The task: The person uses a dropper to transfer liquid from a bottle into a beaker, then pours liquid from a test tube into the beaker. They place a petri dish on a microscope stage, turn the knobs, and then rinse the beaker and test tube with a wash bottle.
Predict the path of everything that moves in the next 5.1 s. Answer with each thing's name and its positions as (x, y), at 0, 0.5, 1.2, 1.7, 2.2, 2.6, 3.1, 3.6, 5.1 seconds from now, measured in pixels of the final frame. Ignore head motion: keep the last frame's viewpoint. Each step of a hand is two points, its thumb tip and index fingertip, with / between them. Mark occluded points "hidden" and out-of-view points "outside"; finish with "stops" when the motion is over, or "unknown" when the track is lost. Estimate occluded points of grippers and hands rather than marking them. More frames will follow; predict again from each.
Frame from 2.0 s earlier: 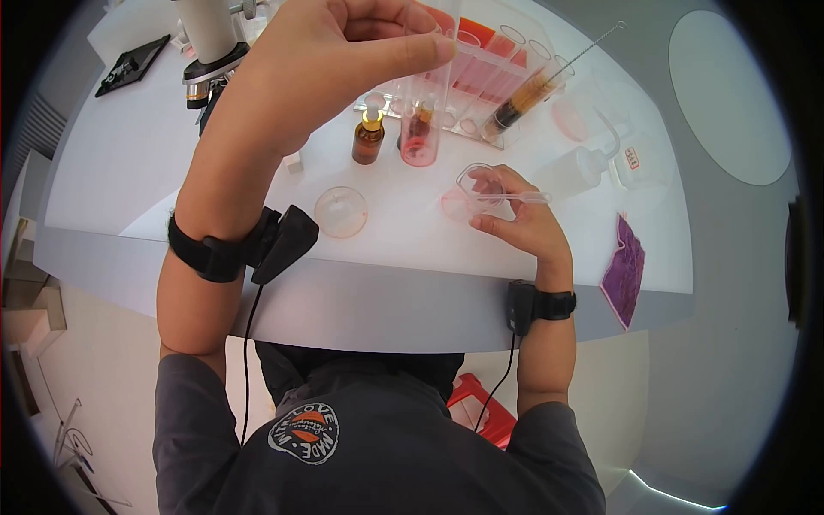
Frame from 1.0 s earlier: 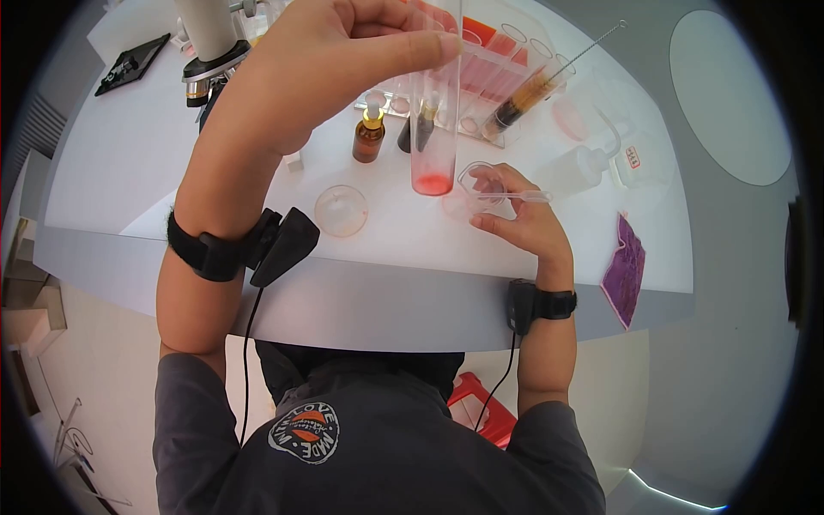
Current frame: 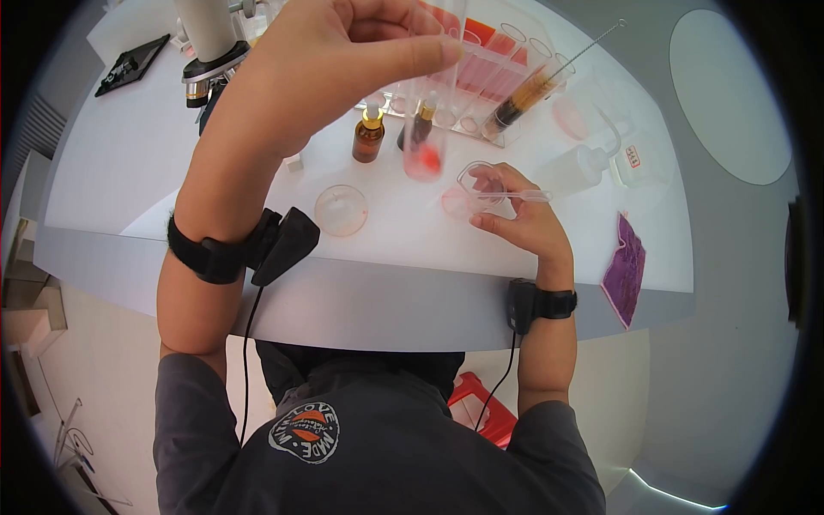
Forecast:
clear glass test tube: (433, 88) (421, 69) (443, 116) (430, 132) (443, 149) (445, 161) (450, 169) (451, 168) (454, 162)
clear plastic dropper: (505, 194) (505, 196) (519, 169) (527, 176) (552, 187) stops
left hand: (450, 47)/(431, 46) (430, 53)/(420, 34) (454, 73)/(441, 49) (464, 129)/(448, 87) (436, 170)/(453, 128) (429, 178)/(457, 147) (428, 183)/(465, 153) (430, 179)/(469, 151) (427, 180)/(475, 159)
right hand: (472, 220)/(473, 178) (504, 218)/(510, 160) (528, 166)/(524, 160) (577, 160)/(557, 162) (595, 169)/(571, 169) (598, 171)/(573, 172) (598, 171)/(572, 170) (593, 169)/(567, 168) (591, 172)/(569, 168)

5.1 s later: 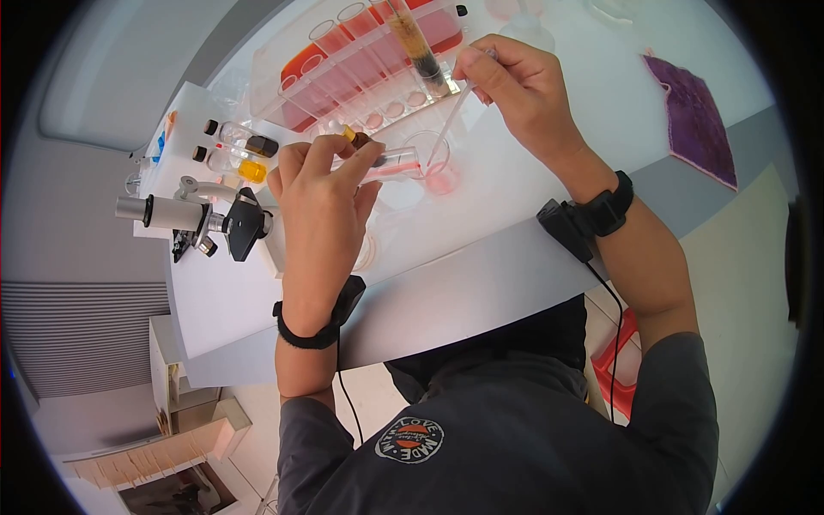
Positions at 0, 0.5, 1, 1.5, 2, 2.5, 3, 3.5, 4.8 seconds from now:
left hand: (365, 192)/(376, 149) (367, 180)/(383, 146) (366, 177)/(382, 148) (362, 180)/(375, 143) (362, 178)/(377, 141) (358, 172)/(375, 143) stops

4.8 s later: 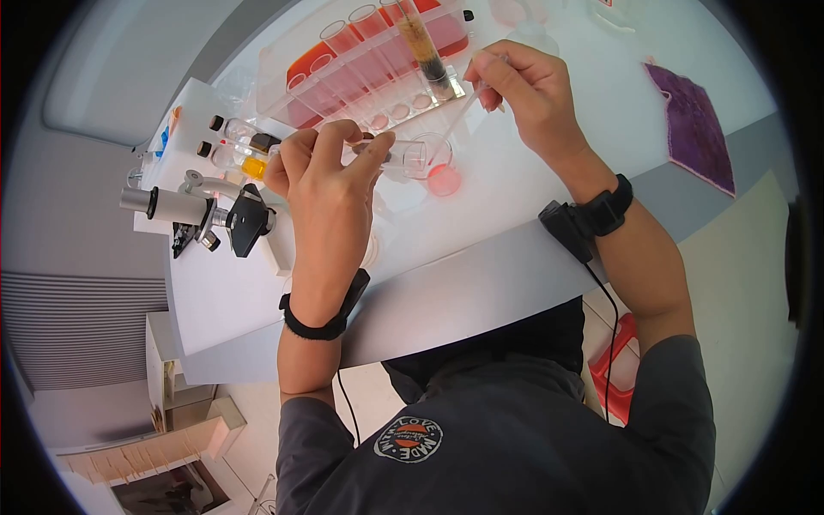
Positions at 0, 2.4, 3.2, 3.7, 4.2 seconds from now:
clear glass test tube: (363, 156) (362, 156) (361, 154) (226, 114) (268, 112)
clear plastic dropper: (465, 108) (464, 114) (466, 110) (458, 121) (452, 130)
left hand: (369, 168)/(385, 141) (363, 173)/(386, 142) (380, 174)/(377, 134) (231, 104)/(224, 100) (270, 99)/(252, 99)

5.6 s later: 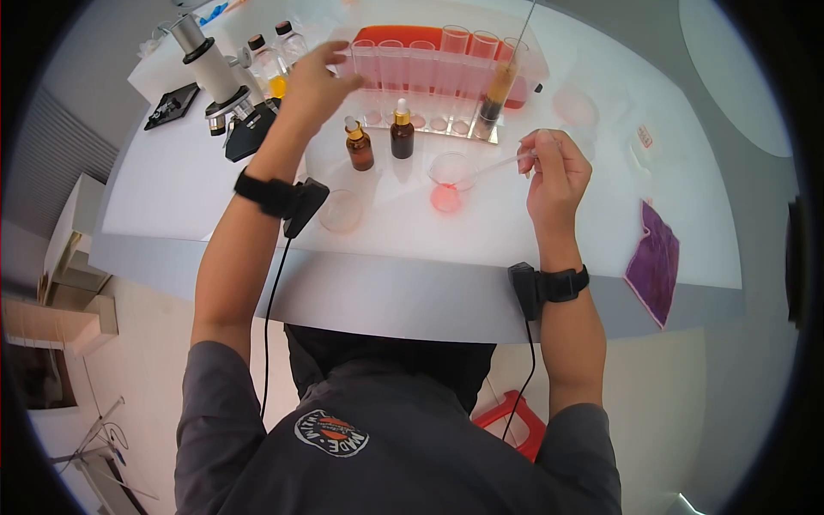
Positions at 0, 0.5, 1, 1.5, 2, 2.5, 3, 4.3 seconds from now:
left hand: (362, 76)/(346, 48) (442, 190)/(426, 133) (445, 217)/(438, 158) (448, 209)/(445, 162) (436, 204)/(445, 160) (428, 198)/(444, 149) (426, 192)/(443, 141) (432, 187)/(445, 143)
right hand: (543, 133)/(524, 143) (539, 133)/(523, 140) (512, 140)/(505, 145) (508, 154)/(503, 160) (506, 168)/(502, 168) (512, 176)/(510, 170) (512, 180)/(511, 170) (485, 177)/(494, 169)

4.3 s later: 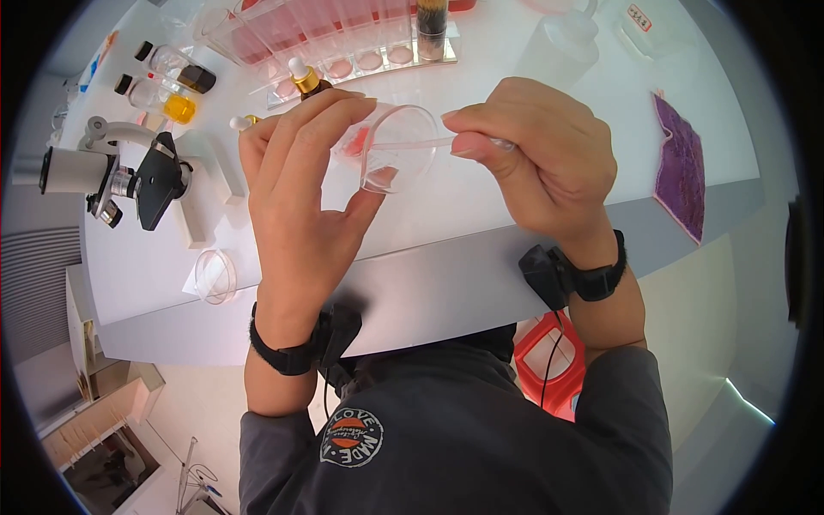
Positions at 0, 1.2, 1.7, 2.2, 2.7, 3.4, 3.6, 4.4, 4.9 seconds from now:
clear plastic dropper: (438, 143) (451, 84) (463, 87) (476, 85) (471, 86) (503, 91) (498, 99) (503, 95) (427, 126)
left hand: (377, 168)/(367, 106) (391, 174)/(344, 107) (410, 178)/(371, 124) (411, 175)/(375, 123) (403, 191)/(348, 106) (232, 315)/(182, 281) (233, 305)/(186, 266) (246, 308)/(194, 266) (246, 312)/(192, 273)
right hand: (450, 146)/(463, 127) (541, 36)/(507, 52) (533, 40)/(513, 58) (535, 43)/(516, 57) (536, 44)/(520, 60) (561, 62)/(541, 75) (566, 69)/(548, 82) (570, 73)/(551, 83) (501, 82)/(461, 98)

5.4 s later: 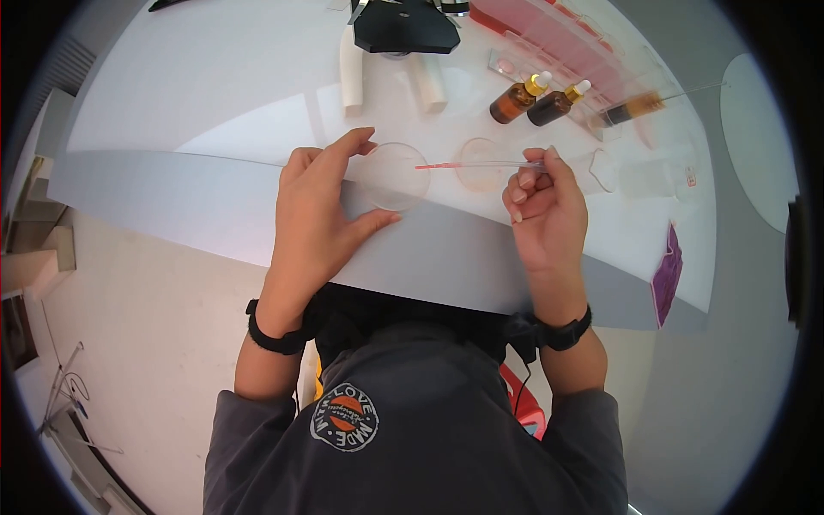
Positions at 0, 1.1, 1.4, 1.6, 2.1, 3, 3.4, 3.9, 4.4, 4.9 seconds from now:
clear plastic dropper: (482, 164) (462, 176) (461, 176) (461, 177) (461, 177) (461, 176) (465, 174) stops
right hand: (556, 152)/(529, 155) (540, 161)/(512, 165) (539, 160)/(512, 165) unknown

